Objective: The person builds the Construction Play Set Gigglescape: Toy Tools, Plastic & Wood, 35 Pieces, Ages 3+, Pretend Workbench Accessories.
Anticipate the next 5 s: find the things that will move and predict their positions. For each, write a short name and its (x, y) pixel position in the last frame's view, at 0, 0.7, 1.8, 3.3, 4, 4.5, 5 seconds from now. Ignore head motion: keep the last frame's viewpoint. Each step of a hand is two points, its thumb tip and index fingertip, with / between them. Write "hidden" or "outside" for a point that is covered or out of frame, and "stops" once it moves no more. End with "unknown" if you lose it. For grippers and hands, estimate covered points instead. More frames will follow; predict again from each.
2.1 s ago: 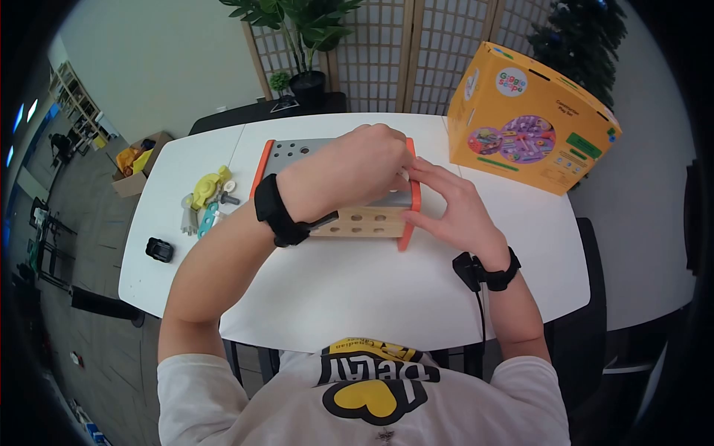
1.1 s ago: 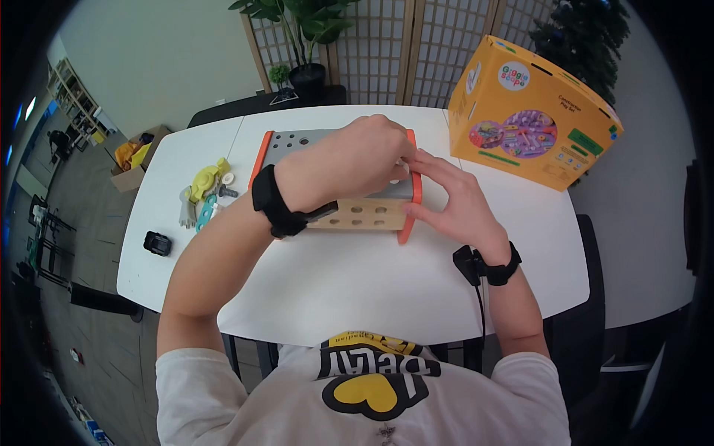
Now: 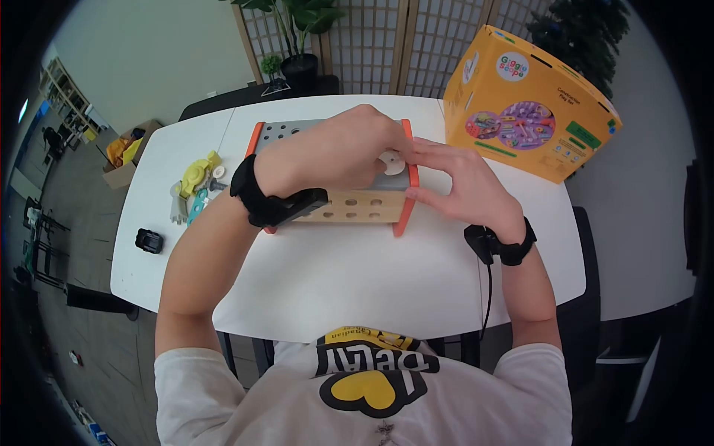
white round-headed toy screw: (392, 163) (394, 168) (390, 170) hidden hidden (342, 188) (342, 188)
left hand: (397, 174)/(408, 159) (386, 165)/(387, 153) (382, 172)/(390, 167) (385, 185)/(404, 175) (390, 187)/(388, 178) (236, 147)/(236, 140) (197, 234)/(186, 226)
right hand: (413, 194)/(408, 155) (410, 196)/(409, 159) (408, 197)/(407, 159) (407, 197)/(402, 159) (406, 205)/(398, 158) (404, 206)/(402, 157) (400, 202)/(396, 165)

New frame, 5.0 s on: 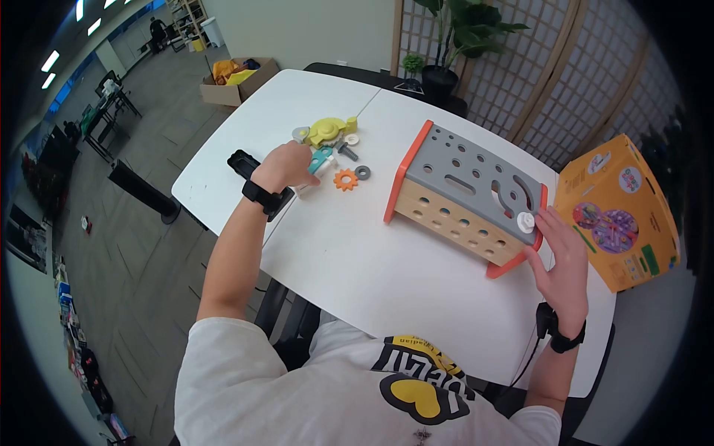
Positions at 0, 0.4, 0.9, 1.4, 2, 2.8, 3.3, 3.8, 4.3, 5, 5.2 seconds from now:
wooden toy workbench with orange ends: (466, 198) (466, 198) (466, 198) (466, 198) (466, 198) (461, 190) (465, 189) (468, 192) (487, 202) (489, 208) (486, 214)
cream toy bolt: hidden hidden (305, 168) (311, 195) stops
gray toy bolt: (347, 152) (347, 152) (347, 152) (347, 152) (350, 146) (447, 223) (469, 230) (457, 196) stops
left hand: (311, 183)/(302, 170) (292, 193)/(291, 186) (294, 179)/(296, 170) (306, 167)/(311, 161) (340, 149)/(346, 141) (438, 241)/(441, 219) (468, 247)/(464, 223) (449, 225)/(449, 214) (415, 196)/(456, 193) (425, 199)/(441, 175) (425, 198)/(430, 176)
right hand: (530, 249)/(542, 219) (346, 246)/(347, 223) (344, 203)/(347, 192) (345, 210)/(348, 196) (508, 253)/(508, 209) (509, 260)/(514, 210) (494, 258)/(513, 209) (513, 260)/(523, 213) (512, 270)/(516, 252) (559, 210)/(554, 200) (558, 211)/(560, 192)

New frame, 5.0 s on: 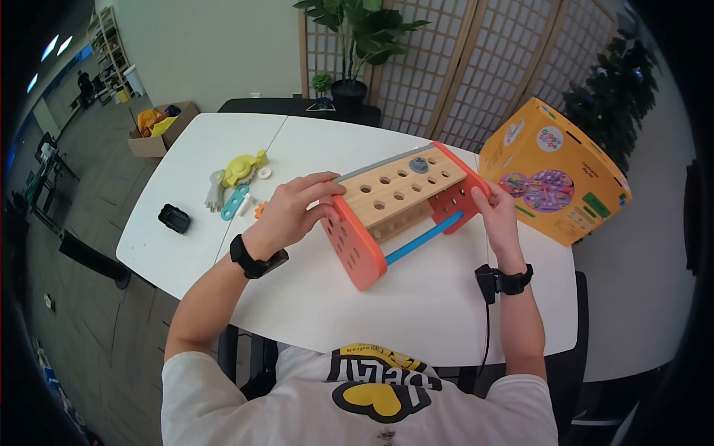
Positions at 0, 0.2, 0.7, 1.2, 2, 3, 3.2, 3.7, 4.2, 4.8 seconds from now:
wooden toy workbench with orange ends: (402, 206) (400, 212) (392, 209) (385, 206) (387, 220) (389, 228) stops
gray toy bolt: (419, 165) (419, 165) (419, 165) (419, 165) (419, 165) (419, 165) (419, 165) (419, 165) (419, 165) (364, 210)
gray toy nut: (280, 201) (280, 201) (280, 201) (280, 201) (288, 200) (374, 164) (374, 162) (382, 162) (426, 181) (382, 210)
left hand: (333, 214)/(341, 188) (333, 213)/(333, 191) (328, 223)/(322, 218) (316, 231)/(317, 220) (284, 209)/(286, 196) (367, 172)/(363, 162) (369, 171)/(363, 156) (377, 166)/(375, 152) (360, 181)/(349, 186) (356, 207)/(349, 200)
right hand: (474, 189)/(469, 180) (474, 189)/(473, 171) (463, 176)/(459, 152) (446, 157)/(440, 140) (431, 156)/(416, 140) (380, 178)/(381, 151) (381, 179)/(380, 156) (388, 177)/(382, 153) (426, 191)/(428, 180) (387, 211)/(390, 206)

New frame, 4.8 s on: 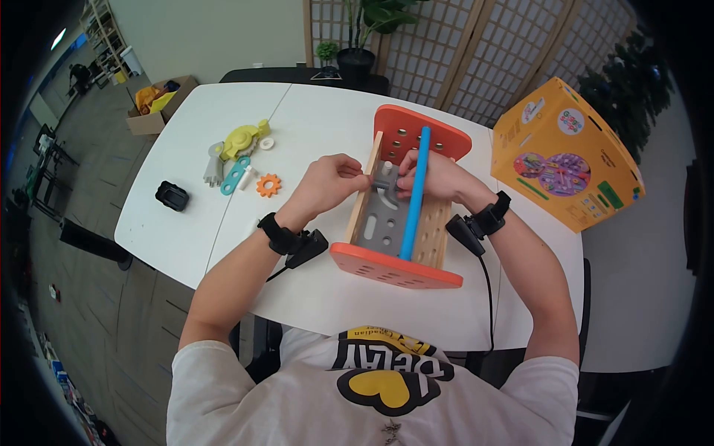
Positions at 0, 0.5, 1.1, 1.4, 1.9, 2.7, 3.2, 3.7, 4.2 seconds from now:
right hand: (399, 185)/(403, 179) (390, 182)/(394, 182) (389, 179)/(390, 187) (389, 184)/(392, 184) (385, 176)/(390, 184) (382, 180)/(392, 189) (383, 184)/(395, 181) (385, 170)/(390, 193) (383, 186)/(395, 186)

